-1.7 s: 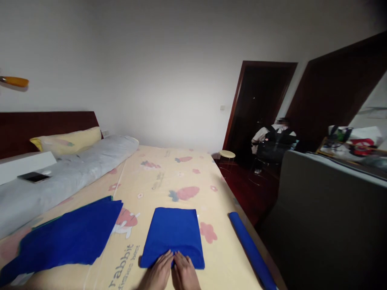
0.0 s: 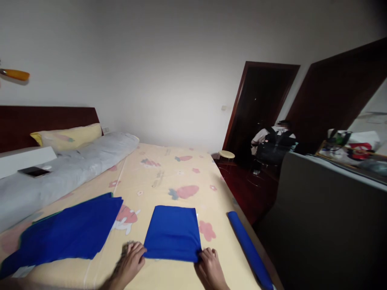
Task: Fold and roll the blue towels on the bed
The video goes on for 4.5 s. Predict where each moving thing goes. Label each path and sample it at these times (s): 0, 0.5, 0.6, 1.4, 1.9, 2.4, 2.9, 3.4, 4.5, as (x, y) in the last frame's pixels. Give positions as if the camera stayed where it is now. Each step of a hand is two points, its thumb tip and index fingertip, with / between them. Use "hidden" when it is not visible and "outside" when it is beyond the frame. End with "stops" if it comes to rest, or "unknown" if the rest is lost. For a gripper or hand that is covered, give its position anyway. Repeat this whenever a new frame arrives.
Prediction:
blue towel: (173, 234) (173, 240) stops
left hand: (139, 257)/(146, 256) (141, 261)/(152, 246) (154, 263)/(168, 252) (166, 253)/(169, 240) (170, 251)/(177, 239) (151, 246)/(156, 236) (139, 260)/(150, 253) (142, 257)/(150, 243) (160, 242)/(159, 229)
right hand: (203, 262)/(198, 262) (195, 264)/(189, 251) (184, 266)/(177, 254) (179, 254)/(178, 242) (176, 251)/(174, 240) (194, 251)/(193, 238) (201, 262)/(196, 255) (202, 256)/(195, 246) (187, 240)/(192, 231)

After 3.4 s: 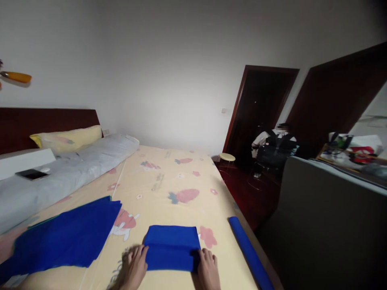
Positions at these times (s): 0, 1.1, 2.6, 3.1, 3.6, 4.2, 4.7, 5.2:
blue towel: (172, 248) (173, 246) (173, 244) (171, 249) (172, 248) (172, 247) (172, 252) (171, 258)
left hand: (141, 264)/(149, 249) (160, 248)/(158, 234) (141, 261)/(151, 256) (149, 262)/(159, 245) (150, 256)/(156, 243) (164, 243)/(161, 231) unknown
right hand: (202, 263)/(196, 253) (187, 246)/(192, 236) (202, 264)/(195, 258) (188, 261)/(184, 245) (189, 254)/(189, 242) (185, 242)/(190, 233) unknown

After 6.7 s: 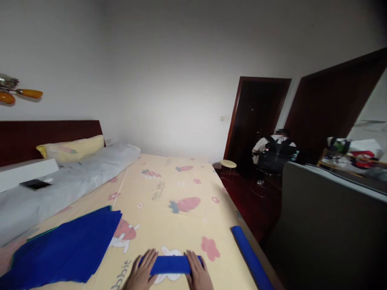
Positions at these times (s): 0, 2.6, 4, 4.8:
blue towel: (171, 264) (238, 260) stops
blue towel: (68, 249) (68, 249) (65, 249) (168, 260)
left hand: (155, 273)/(160, 252) outside/(168, 278) (91, 263)/(94, 262) unknown
right hand: (186, 272)/(182, 252) outside unknown

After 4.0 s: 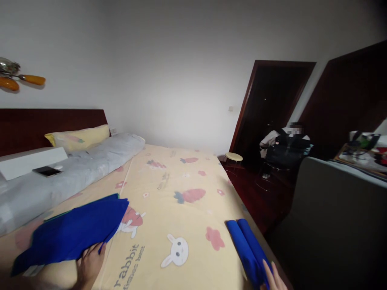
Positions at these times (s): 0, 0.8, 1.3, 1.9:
blue towel: (79, 232) (175, 248) (181, 254) (181, 259)

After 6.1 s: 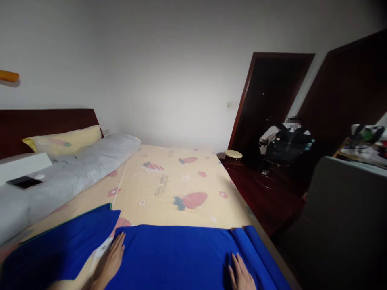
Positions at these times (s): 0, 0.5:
left hand: (122, 245)/(123, 236) (126, 236)/(123, 225)

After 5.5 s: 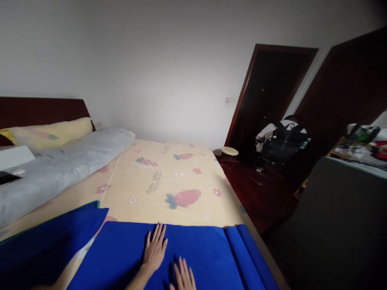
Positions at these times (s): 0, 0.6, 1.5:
blue towel: (160, 258) (162, 247) (163, 244)
left hand: (165, 239)/(165, 225) (166, 240)/(168, 227) (122, 234)/(118, 223)

